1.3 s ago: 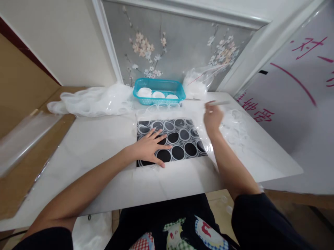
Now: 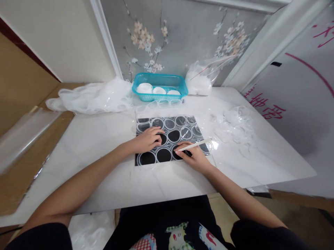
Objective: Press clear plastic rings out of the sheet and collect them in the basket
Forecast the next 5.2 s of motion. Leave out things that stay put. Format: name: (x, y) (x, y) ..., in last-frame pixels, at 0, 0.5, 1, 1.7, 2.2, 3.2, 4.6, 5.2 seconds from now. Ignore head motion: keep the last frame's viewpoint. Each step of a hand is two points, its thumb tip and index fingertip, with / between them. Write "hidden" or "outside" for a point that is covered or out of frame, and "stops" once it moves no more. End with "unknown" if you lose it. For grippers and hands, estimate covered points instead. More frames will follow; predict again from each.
white pen-shaped craft knife: (191, 146) (191, 144) (191, 144) (190, 144) (191, 144) (191, 144) (195, 129) (195, 130)
clear plastic sheet of rings: (168, 135) (168, 135) (168, 135) (168, 136) (168, 136) (168, 135) (164, 127) (164, 129)
left hand: (160, 143)/(158, 145) (157, 140)/(156, 144) (160, 144)/(159, 145) (159, 143)/(158, 145) (157, 138)/(156, 141) (159, 140)/(158, 144) (182, 156)/(180, 139) (182, 156)/(180, 140)
right hand: (177, 152)/(174, 153) (177, 151)/(174, 153) (176, 150)/(175, 152) (175, 150)/(174, 152) (175, 150)/(174, 152) (176, 150)/(174, 152) (187, 131)/(185, 134) (188, 132)/(184, 134)

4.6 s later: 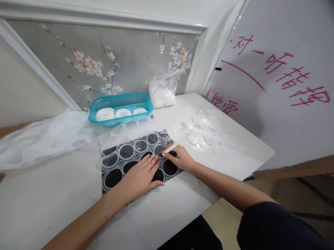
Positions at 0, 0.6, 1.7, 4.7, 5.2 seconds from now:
white pen-shaped craft knife: (170, 149) (170, 149) (174, 168) (152, 162) (150, 169)
clear plastic sheet of rings: (137, 156) (138, 159) (138, 163) (107, 203) (107, 203)
right hand: (162, 154)/(161, 156) (163, 154)/(161, 156) (165, 158)/(161, 160) (135, 173)/(131, 175) (142, 176)/(141, 179)

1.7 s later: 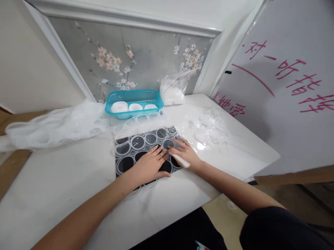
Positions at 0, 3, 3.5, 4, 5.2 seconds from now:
white pen-shaped craft knife: (180, 160) (171, 143) (169, 148) (175, 138) (146, 137)
clear plastic sheet of rings: (148, 151) (140, 165) (140, 165) (140, 165) (141, 152)
right hand: (172, 150)/(168, 152) (157, 150)/(152, 152) (163, 152)/(160, 156) (180, 136)/(176, 139) (137, 151)/(139, 152)

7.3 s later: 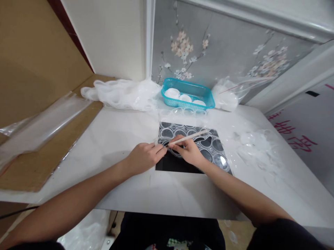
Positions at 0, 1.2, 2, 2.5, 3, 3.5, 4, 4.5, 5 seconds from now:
white pen-shaped craft knife: (187, 138) (257, 124) (245, 97) (234, 124) (227, 128) (210, 135) (192, 137) (192, 148) (214, 139)
clear plastic sheet of rings: (189, 138) (192, 138) (190, 122) (187, 124) stops
left hand: (162, 152)/(162, 151) (168, 134)/(165, 129) (171, 81)/(167, 82) (174, 137)/(174, 128) (168, 148)/(172, 144) (163, 155)/(169, 153) (170, 160)/(170, 151) (170, 161)/(169, 151) (176, 161)/(174, 154)
right hand: (169, 145)/(169, 148) (231, 122)/(231, 124) (224, 101)/(222, 102) (221, 121)/(220, 122) (230, 127)/(230, 128) (195, 139)/(193, 139) (175, 146)/(174, 148) (175, 150)/(172, 152) (196, 134)/(193, 137)

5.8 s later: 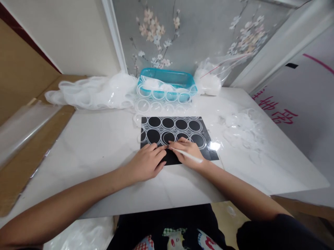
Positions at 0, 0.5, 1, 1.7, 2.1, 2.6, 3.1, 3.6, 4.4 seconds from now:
white pen-shaped craft knife: (186, 154) (207, 139) (204, 140) (224, 139) (220, 141) (220, 143) (219, 146) (220, 145) (236, 118)
left hand: (165, 162)/(164, 156) (170, 164)/(169, 155) (180, 164)/(177, 156) (183, 166)/(180, 155) (196, 167)/(192, 154) (196, 166)/(191, 153) (195, 168)/(192, 153) (194, 167)/(191, 154) (195, 163)/(195, 153)
right hand: (171, 149)/(167, 150) (189, 139)/(188, 142) (186, 143)/(184, 146) (206, 132)/(202, 134) (200, 142)/(198, 145) (200, 143)/(197, 145) (200, 145)/(196, 145) (200, 144)/(197, 145) (219, 113)/(213, 116)

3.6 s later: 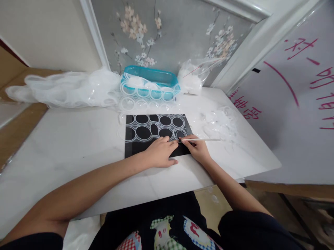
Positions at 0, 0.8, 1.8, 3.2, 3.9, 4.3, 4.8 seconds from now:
white pen-shaped craft knife: (200, 140) (213, 115) (191, 122) (174, 120) (176, 119) (177, 123) (180, 101)
left hand: (177, 162)/(175, 150) (179, 157)/(178, 149) (177, 142)/(174, 130) (167, 143)/(160, 132) (167, 144)/(160, 132) (167, 144)/(162, 133) (167, 144)/(163, 128)
right hand: (183, 140)/(180, 141) (198, 111)/(194, 114) (178, 123)/(176, 127) (165, 123)/(165, 127) (166, 124)/(165, 126) (165, 127)/(163, 128) (171, 103)/(169, 106)

